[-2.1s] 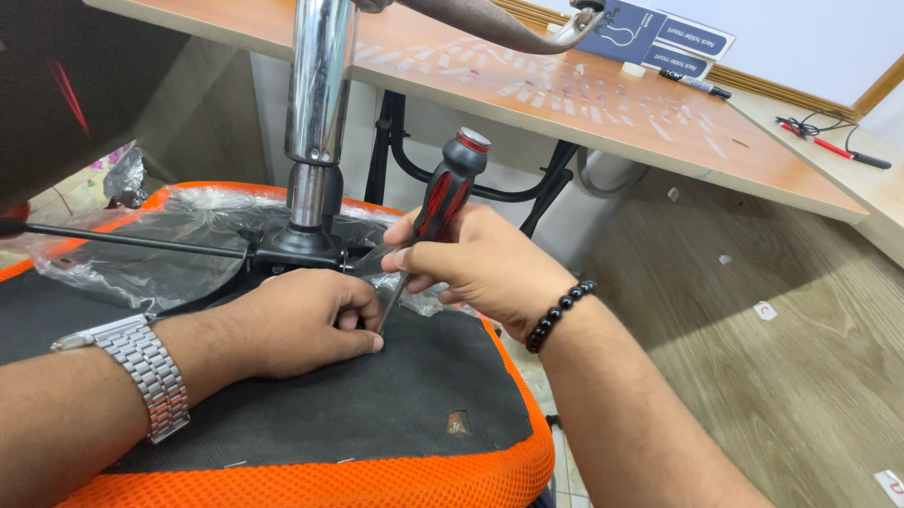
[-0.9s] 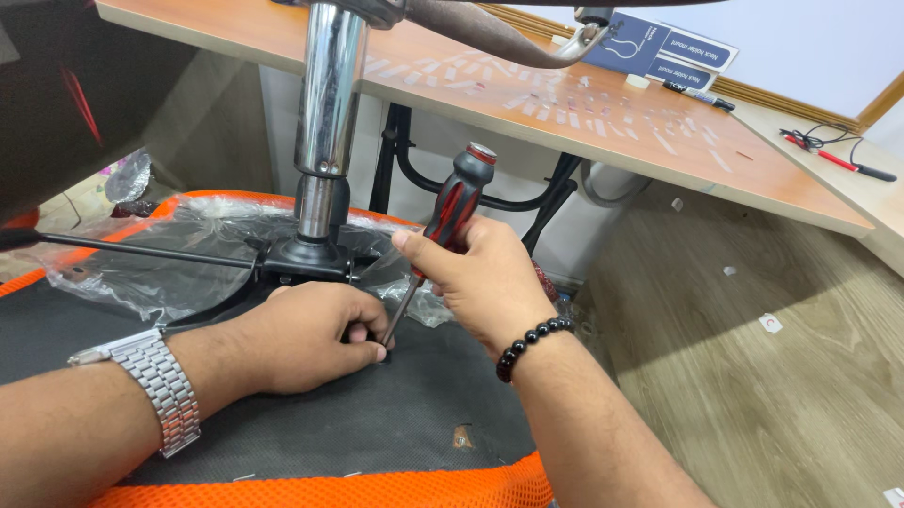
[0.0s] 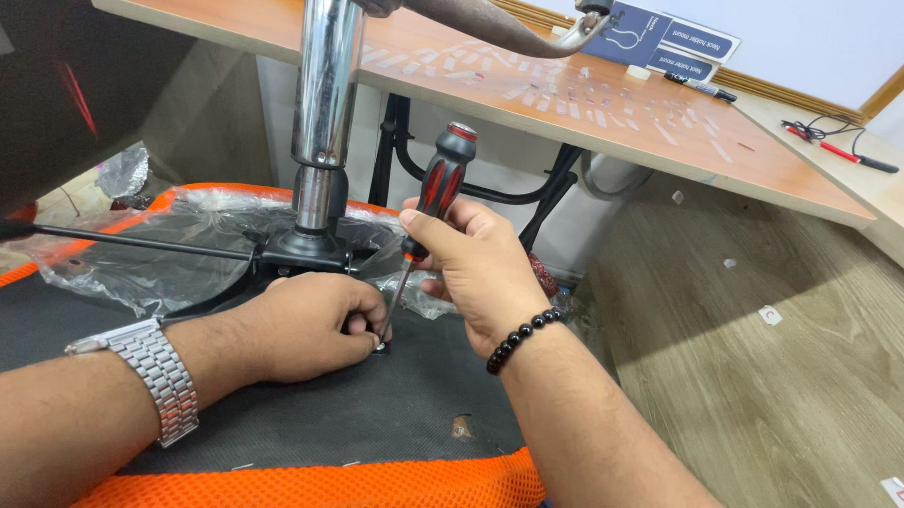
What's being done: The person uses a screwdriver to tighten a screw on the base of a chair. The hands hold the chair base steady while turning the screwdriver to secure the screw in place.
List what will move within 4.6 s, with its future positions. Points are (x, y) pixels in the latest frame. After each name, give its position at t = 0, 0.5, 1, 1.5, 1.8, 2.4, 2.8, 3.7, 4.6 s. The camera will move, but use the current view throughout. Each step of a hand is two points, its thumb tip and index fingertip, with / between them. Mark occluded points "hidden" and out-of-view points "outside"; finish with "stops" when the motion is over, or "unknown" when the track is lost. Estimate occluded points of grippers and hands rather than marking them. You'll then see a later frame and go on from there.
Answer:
red and black screwdriver: (427, 223) (427, 225) (428, 224) (432, 224) (436, 235) (433, 226) (443, 233) (448, 232) (441, 228)
right hand: (411, 217)/(407, 213) (450, 198)/(435, 207) (458, 196)/(440, 205) (471, 193)/(432, 206) (471, 183)/(434, 209) (471, 194)/(430, 213) (490, 193)/(422, 209) (416, 228)/(404, 229) (398, 240)/(401, 225)

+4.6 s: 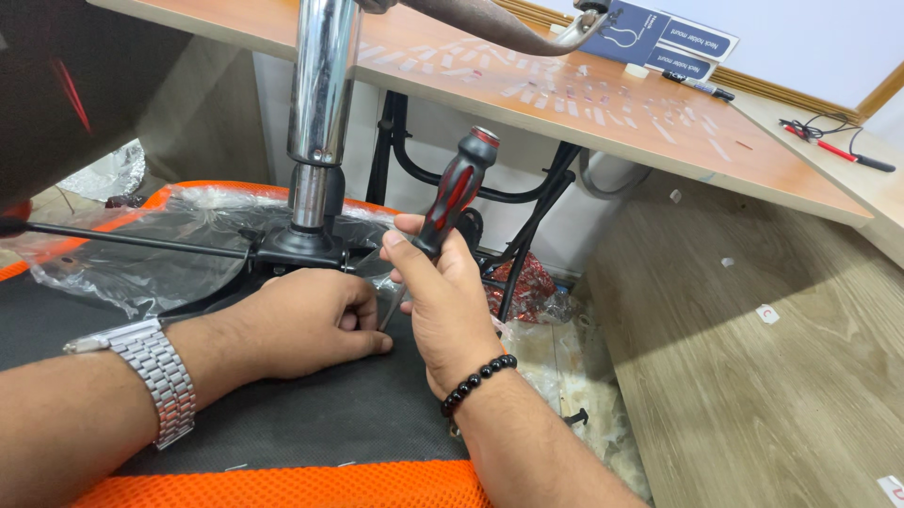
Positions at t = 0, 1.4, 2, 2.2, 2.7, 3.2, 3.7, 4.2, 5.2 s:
red and black screwdriver: (438, 226) (436, 225) (431, 222) (436, 223) (430, 218) (426, 213) (415, 213) (421, 211) (411, 213)
left hand: (385, 353)/(353, 340) (377, 358)/(368, 341) (376, 351)/(370, 338) (378, 354)/(366, 336) (384, 357)/(364, 342) (384, 355)/(373, 335) (384, 357)/(369, 337) (382, 355)/(362, 338) (376, 355)/(375, 337)
right hand: (395, 237)/(398, 223) (391, 239)/(397, 223) (402, 231)/(393, 224) (414, 224)/(425, 230) (427, 213)/(408, 213) (406, 215)/(398, 216) (410, 214)/(407, 196) (418, 214)/(412, 194) (418, 211)/(414, 195)

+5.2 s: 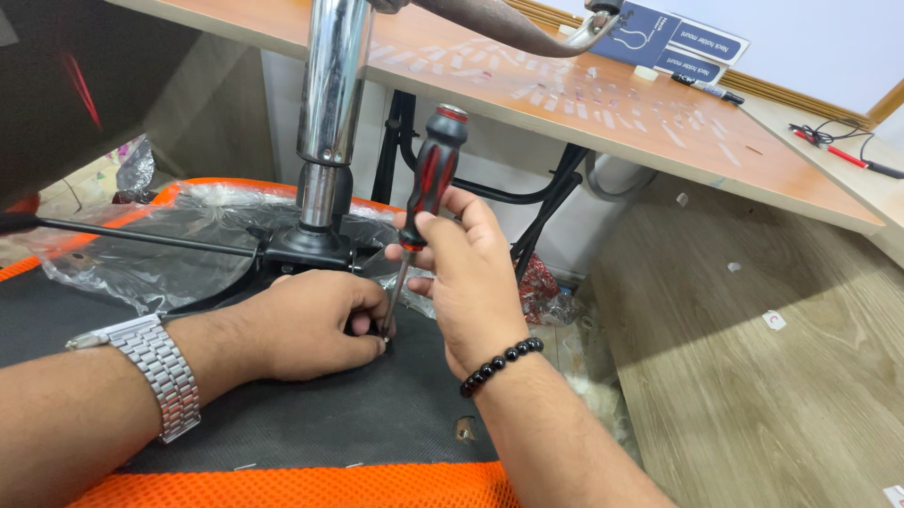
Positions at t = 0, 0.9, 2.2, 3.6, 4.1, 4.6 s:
red and black screwdriver: (420, 214) (455, 232) (442, 224) (454, 233) stops
right hand: (427, 213)/(422, 196) (512, 193)/(454, 207) (480, 206)/(454, 204) (509, 196)/(464, 209) (489, 187)/(463, 199) (473, 189)/(442, 193)

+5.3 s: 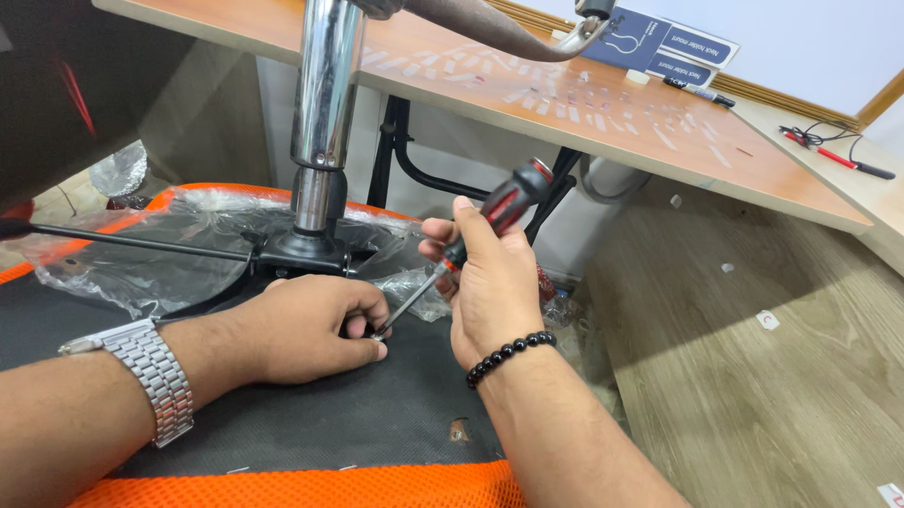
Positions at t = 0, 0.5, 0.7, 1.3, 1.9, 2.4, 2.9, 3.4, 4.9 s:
red and black screwdriver: (466, 246) (462, 246) (448, 233) (440, 243) (453, 231) (445, 229) (439, 226) (444, 229) (430, 228)
left hand: (384, 361)/(373, 337) (384, 361)/(373, 339) (386, 359)/(371, 341) (384, 355)/(380, 341) (384, 357)/(373, 334) (383, 355)/(371, 335) (382, 355)/(374, 339) (390, 338)/(390, 330) (395, 328)/(397, 314)
right hand: (465, 204)/(461, 209) (471, 209)/(462, 221) (453, 201)/(445, 217) (460, 205)/(452, 199) (461, 193)/(463, 188) (447, 194)/(472, 169) (454, 196)/(473, 180) (480, 201)/(474, 176) (395, 268)/(432, 232)

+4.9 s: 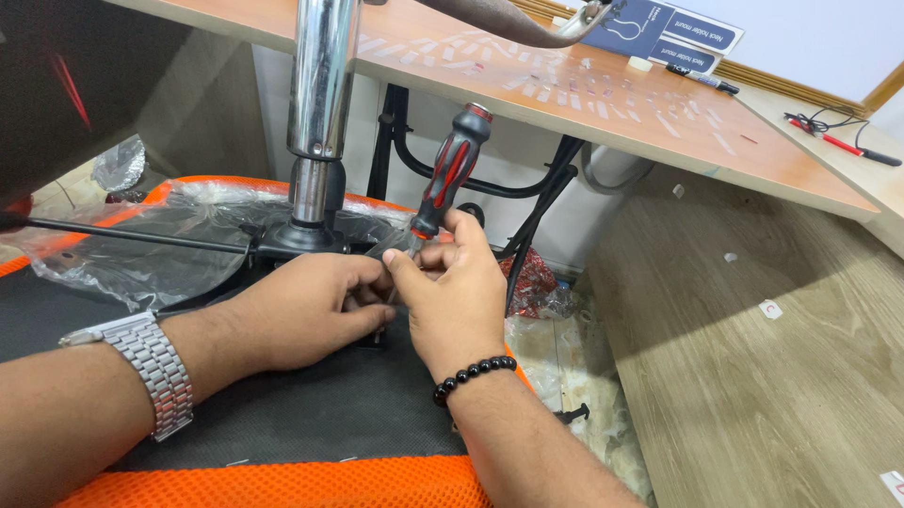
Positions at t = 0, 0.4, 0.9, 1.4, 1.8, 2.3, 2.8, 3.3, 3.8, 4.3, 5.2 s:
left hand: (395, 319)/(397, 304) (394, 311)/(390, 302) (396, 303)/(402, 290) (394, 308)/(401, 293) (399, 306)/(401, 292) (392, 309)/(399, 311) (394, 307)/(375, 305) (394, 310)/(393, 299) (391, 313)/(394, 302) (396, 315)/(390, 308) (391, 332)/(386, 310)
right hand: (394, 258)/(432, 222) (388, 251)/(401, 215) (388, 257)/(398, 224) (390, 254)/(398, 227) (393, 254)/(409, 216) (385, 260)/(409, 212) (391, 253)/(427, 203) (392, 253)/(413, 215) (394, 252)/(409, 215) (396, 251)/(410, 211) (390, 259)/(433, 202)

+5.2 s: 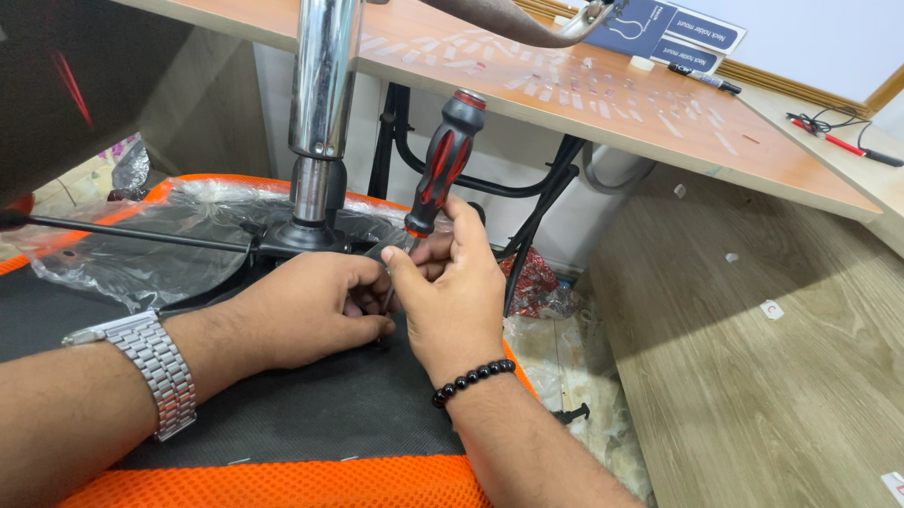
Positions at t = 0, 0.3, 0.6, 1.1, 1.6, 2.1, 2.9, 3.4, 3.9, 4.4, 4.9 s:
left hand: (392, 331)/(387, 310) (390, 336)/(385, 312) (385, 343)/(386, 316) (384, 340)/(380, 321) (387, 342)/(384, 320) (384, 338)/(387, 322) (396, 318)/(377, 313) (398, 318)/(382, 309) (395, 318)/(379, 312) (392, 302)/(405, 300) (394, 297)/(388, 298)
right hand: (391, 258)/(435, 201) (395, 252)/(448, 184) (397, 249)/(446, 181) (395, 253)/(439, 181) (404, 248)/(445, 185) (399, 244)/(447, 199) (412, 241)/(440, 201) (403, 240)/(420, 200) (402, 240)/(432, 201) (395, 250)/(431, 197) (395, 247)/(422, 206)

